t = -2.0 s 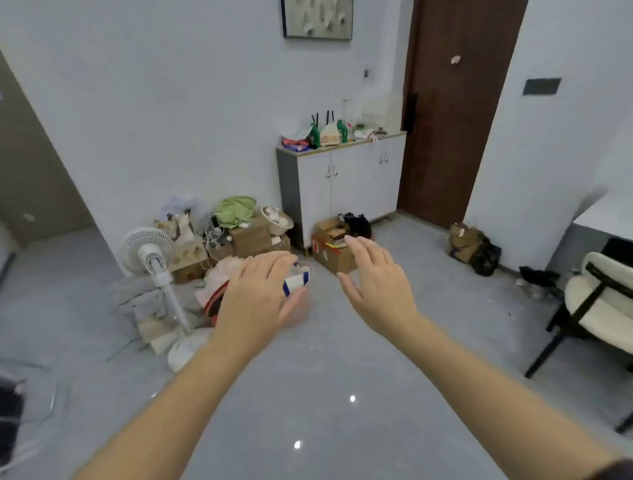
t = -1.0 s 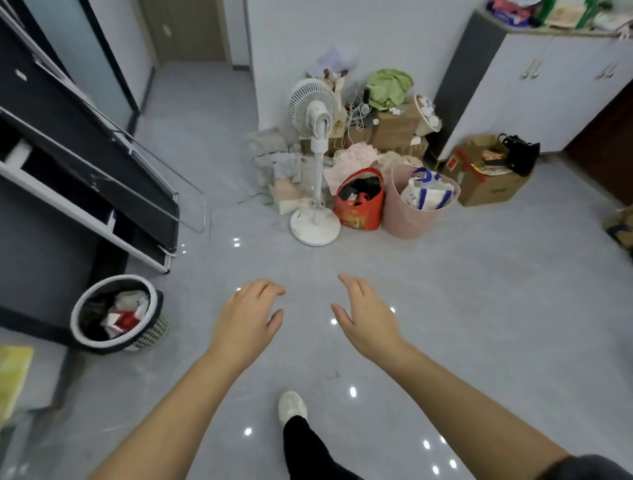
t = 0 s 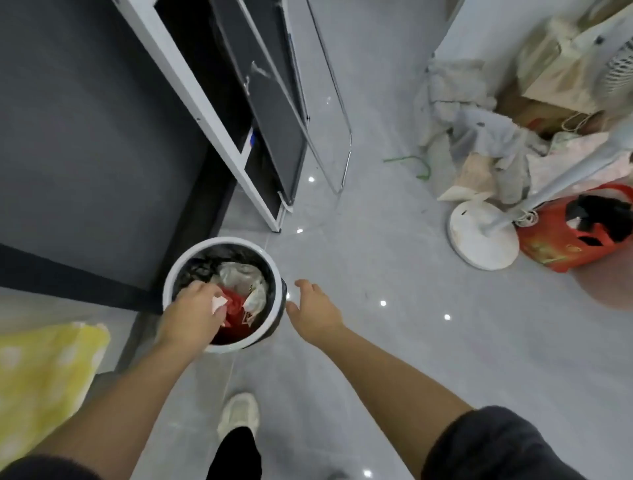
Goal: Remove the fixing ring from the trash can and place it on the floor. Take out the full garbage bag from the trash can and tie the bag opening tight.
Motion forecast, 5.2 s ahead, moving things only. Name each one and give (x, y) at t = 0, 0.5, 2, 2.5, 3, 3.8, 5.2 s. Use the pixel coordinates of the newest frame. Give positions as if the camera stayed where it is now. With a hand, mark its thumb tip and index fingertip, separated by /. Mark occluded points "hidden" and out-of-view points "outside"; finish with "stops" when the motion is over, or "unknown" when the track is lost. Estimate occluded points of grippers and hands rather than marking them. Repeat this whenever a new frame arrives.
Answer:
white plastic fixing ring: (223, 294) (225, 295) (338, 303) (335, 314) (330, 310) stops
left hand: (223, 306)/(219, 297) (169, 294)/(162, 291) (303, 278)/(299, 276) (303, 322)/(294, 316) (300, 322)/(298, 313) (256, 309)/(264, 311) (205, 343)/(207, 333)
right hand: (290, 299)/(297, 284) (272, 270)/(275, 264) (385, 290)/(387, 289) (377, 318)/(377, 311) (358, 323)/(360, 315) (294, 302)/(290, 300) (283, 302)/(280, 303)

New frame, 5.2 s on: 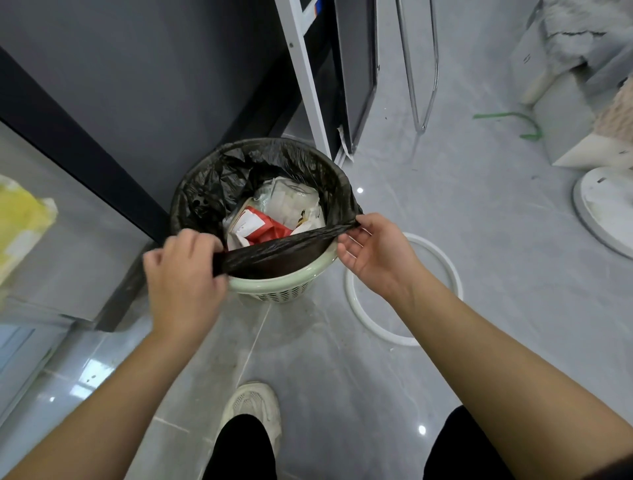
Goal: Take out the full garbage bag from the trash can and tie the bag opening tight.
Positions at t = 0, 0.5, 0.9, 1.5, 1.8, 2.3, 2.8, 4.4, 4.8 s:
full black garbage bag: (267, 210) (270, 210) (270, 213) (271, 217) (268, 216) (272, 214) (284, 209) hidden hidden
left hand: (212, 273)/(217, 254) (175, 197)/(175, 192) (177, 192)/(178, 212) (189, 179)/(179, 186) (156, 132)/(161, 136) (164, 125)/(160, 137) (234, 145)/(224, 167) (193, 214)/(196, 222) (199, 195)/(179, 187)
right hand: (351, 220)/(346, 220) (361, 222)/(352, 207) (344, 188)/(343, 194) (339, 169)/(344, 178) (353, 140)/(351, 144) (350, 143)/(357, 150) (303, 162)/(298, 140) unknown

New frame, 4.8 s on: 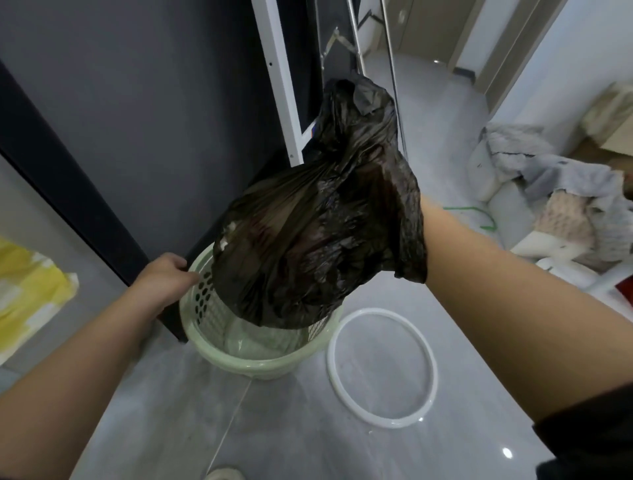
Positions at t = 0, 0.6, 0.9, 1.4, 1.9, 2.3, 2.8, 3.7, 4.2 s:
white plastic fixing ring: (382, 367) (382, 367) (382, 367) (382, 367) (382, 367) (382, 365) (421, 363) (287, 286) (247, 298)
full black garbage bag: hidden (465, 255) (498, 325) (458, 385) (457, 390) (463, 380) (517, 394) (427, 338) (369, 344)
left hand: (204, 274)/(186, 264) (394, 247)/(393, 241) (473, 318)/(464, 311) (466, 317)/(468, 316) (355, 387)/(348, 393) (350, 388)/(342, 392) (385, 330)/(374, 323) (223, 225)/(213, 228) (181, 251)/(169, 250)

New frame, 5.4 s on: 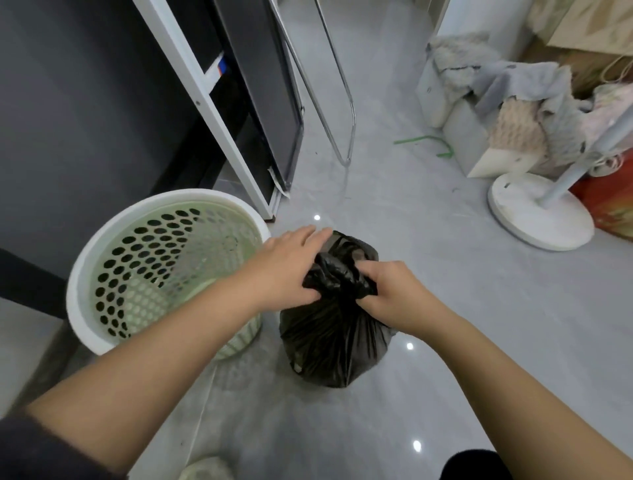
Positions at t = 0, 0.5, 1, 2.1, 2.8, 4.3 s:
full black garbage bag: (336, 317) (362, 343) (361, 335) (369, 345) (334, 327) (345, 354)
left hand: (322, 291)/(330, 225) (343, 292)/(341, 294) (352, 319)/(363, 316) (357, 315)/(366, 324) (348, 289)/(349, 291) (311, 308)/(313, 289)
right hand: (359, 292)/(364, 293) (388, 297)/(389, 295) (390, 281)/(374, 284) (404, 290)/(387, 279) (319, 321)/(329, 303) (358, 326)/(347, 328)

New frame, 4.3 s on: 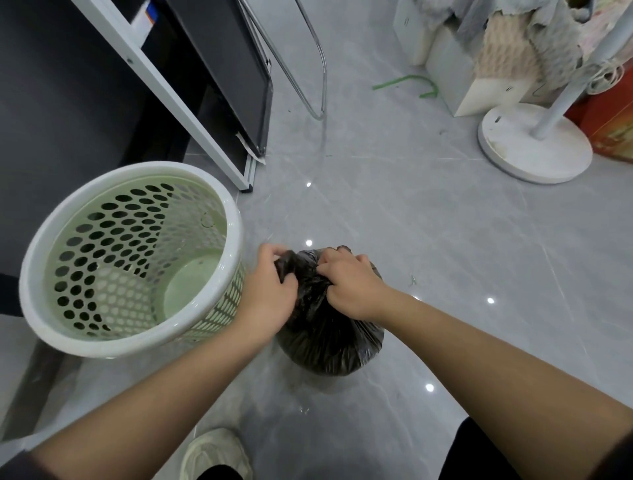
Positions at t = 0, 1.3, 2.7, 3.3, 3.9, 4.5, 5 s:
full black garbage bag: (328, 317) (339, 285) (342, 268) (330, 255) (335, 293) (337, 337) (318, 323)
left hand: (288, 275)/(288, 254) (303, 286)/(292, 255) (311, 279)/(296, 234) (341, 298)/(309, 240) (306, 274)/(290, 230) (307, 291)/(300, 239) (275, 272)/(278, 281)
right hand: (340, 286)/(329, 290) (327, 247)/(324, 250) (341, 241)/(347, 251) (345, 244)/(346, 255) (327, 247)/(325, 249) (313, 278)/(306, 272) (293, 283)/(304, 292)

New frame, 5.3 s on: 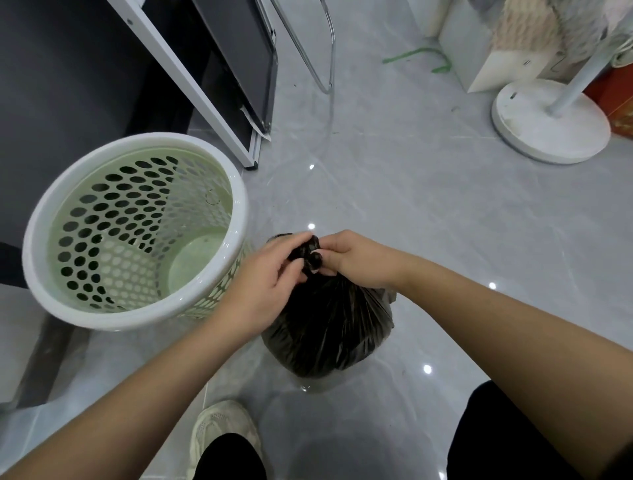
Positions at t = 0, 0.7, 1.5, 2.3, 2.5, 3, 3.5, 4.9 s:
full black garbage bag: (328, 309) (334, 299) (338, 311) (307, 292) (311, 288) (316, 296) (329, 310) (326, 266)
left hand: (299, 257)/(312, 232) (302, 242)/(300, 245) (318, 260)/(322, 253) (341, 287)/(343, 296) (336, 303)/(348, 319) (284, 261)/(291, 268) (337, 266)/(363, 257) (320, 253)/(312, 263)
right hand: (312, 252)/(318, 271) (317, 255)/(321, 272) (326, 267)/(328, 281) (330, 260)/(319, 259) (330, 256)/(320, 251) (345, 277)/(335, 287) (356, 282)/(359, 292) (336, 231)/(327, 230)

